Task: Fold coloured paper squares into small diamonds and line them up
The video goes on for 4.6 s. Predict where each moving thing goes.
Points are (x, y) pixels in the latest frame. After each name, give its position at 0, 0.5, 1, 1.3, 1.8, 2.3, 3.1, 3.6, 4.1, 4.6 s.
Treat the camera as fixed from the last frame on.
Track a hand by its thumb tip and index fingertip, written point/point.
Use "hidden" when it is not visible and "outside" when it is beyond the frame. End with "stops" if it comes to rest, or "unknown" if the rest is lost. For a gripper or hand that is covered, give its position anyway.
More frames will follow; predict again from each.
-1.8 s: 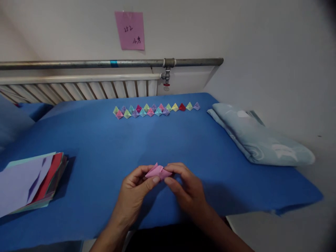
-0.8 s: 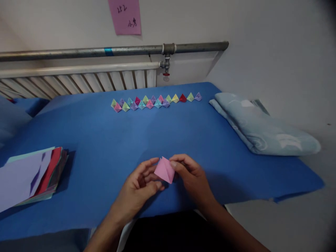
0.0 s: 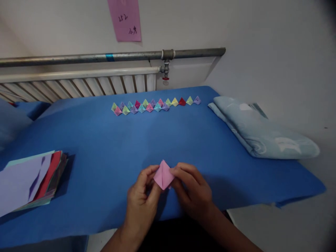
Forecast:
pink folded paper: (164, 175) (176, 191) (172, 187) (170, 184) (171, 178) (162, 179) (157, 179) (157, 176) (156, 176) (153, 176)
left hand: (161, 180)/(158, 167) (161, 174)/(167, 173) (161, 178)/(159, 180) (159, 175)/(157, 180) (152, 172)/(155, 165) (159, 179)/(155, 177) (154, 174)/(153, 170) (153, 177)/(151, 172) (149, 180)/(153, 174) (150, 178)/(150, 174)
right hand: (176, 177)/(169, 172) (178, 178)/(175, 178) (173, 178)/(172, 177) (173, 176)/(171, 176) (176, 173)/(173, 172) (172, 176)/(166, 175) (169, 179)/(162, 177) (170, 176)/(162, 174) (169, 175)/(162, 175) (164, 177)/(157, 177)

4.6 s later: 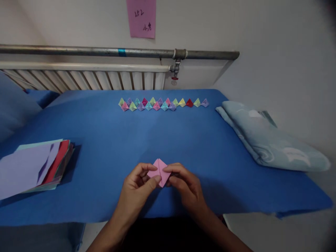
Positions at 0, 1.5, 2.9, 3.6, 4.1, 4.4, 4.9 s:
left hand: (157, 174)/(156, 171) (157, 164)/(154, 172) (158, 182)/(160, 176) (157, 180)/(160, 177) (156, 179)/(161, 177) (159, 180)/(163, 179) (157, 179)/(165, 171)
right hand: (171, 175)/(164, 174) (160, 180)/(162, 186) (168, 182)/(161, 177) (169, 180)/(163, 177) (169, 180)/(162, 180) (170, 180)/(161, 177) (169, 177)/(165, 177)

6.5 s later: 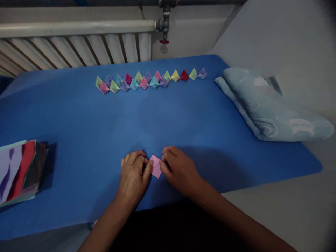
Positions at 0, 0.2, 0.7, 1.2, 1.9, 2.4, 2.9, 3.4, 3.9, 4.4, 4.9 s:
left hand: (151, 160)/(149, 164) (152, 160)/(149, 164) (149, 163)/(143, 161) (150, 155)/(153, 151) (154, 165)/(147, 164) (157, 169)/(153, 163) (156, 166)/(161, 164) (154, 177)/(159, 169) (155, 176)/(161, 171) (157, 176)/(163, 175) (155, 176)/(162, 171)
right hand: (163, 159)/(162, 163) (163, 160)/(162, 162) (163, 160)/(165, 162) (164, 159)/(165, 161) (177, 162)/(175, 159) (163, 168)/(161, 172) (164, 163)/(158, 161) (168, 175)/(159, 170) (167, 174)/(161, 174) (169, 176)/(161, 175) (167, 173)/(165, 172)

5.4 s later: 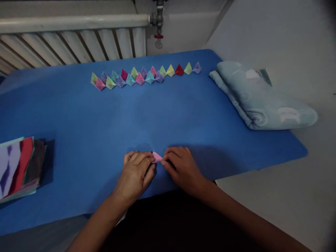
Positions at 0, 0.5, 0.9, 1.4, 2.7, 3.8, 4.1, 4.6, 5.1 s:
left hand: (154, 164)/(157, 159) (152, 159)/(153, 159) (150, 157)/(152, 157) (149, 162)/(151, 157) (138, 172)/(152, 160) (157, 159)/(159, 158) (156, 152)/(157, 152) (159, 153)/(161, 151) (164, 165)/(156, 151)
right hand: (163, 159)/(163, 162) (163, 156)/(163, 161) (163, 156)/(163, 159) (163, 156)/(163, 159) (166, 157)/(166, 160) (171, 156)/(170, 157) (164, 155)/(164, 151) (164, 153)/(160, 153) (168, 158)/(160, 156)

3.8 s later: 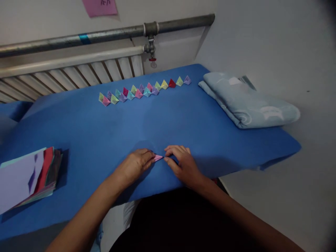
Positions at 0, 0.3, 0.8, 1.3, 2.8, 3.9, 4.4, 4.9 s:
left hand: (155, 160)/(157, 159) (153, 153)/(155, 154) (154, 153)/(156, 152) (157, 162)/(152, 151) (148, 163)/(156, 160) (151, 162)/(155, 160) (152, 159)/(153, 159) (153, 156)/(151, 161)
right hand: (166, 157)/(165, 157) (159, 155)/(160, 152) (159, 153)/(155, 153) (161, 156)/(155, 155) (156, 159)/(153, 161) (159, 161)/(156, 161) (158, 156)/(159, 160) (157, 154)/(159, 159)

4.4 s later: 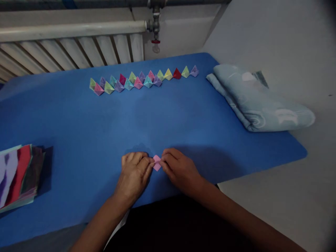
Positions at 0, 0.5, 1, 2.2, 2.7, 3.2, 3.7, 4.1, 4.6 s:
pink folded paper: (157, 162) (157, 163) (156, 163) (154, 163) (156, 163) (157, 165) (160, 155) (163, 161) (162, 157)
left hand: (153, 163)/(154, 161) (154, 159)/(151, 164) (153, 159)/(147, 164) (152, 160)/(145, 161) (152, 158)/(150, 157) (154, 164)/(157, 162) (165, 157)/(155, 151) (164, 161)/(158, 153) (161, 160)/(161, 155)
right hand: (161, 159)/(161, 164) (159, 157)/(161, 162) (159, 157)/(164, 162) (157, 157)/(161, 158) (162, 159)/(163, 159) (168, 158)/(168, 158) (166, 160)/(167, 154) (164, 164)/(168, 167) (165, 159)/(164, 163)

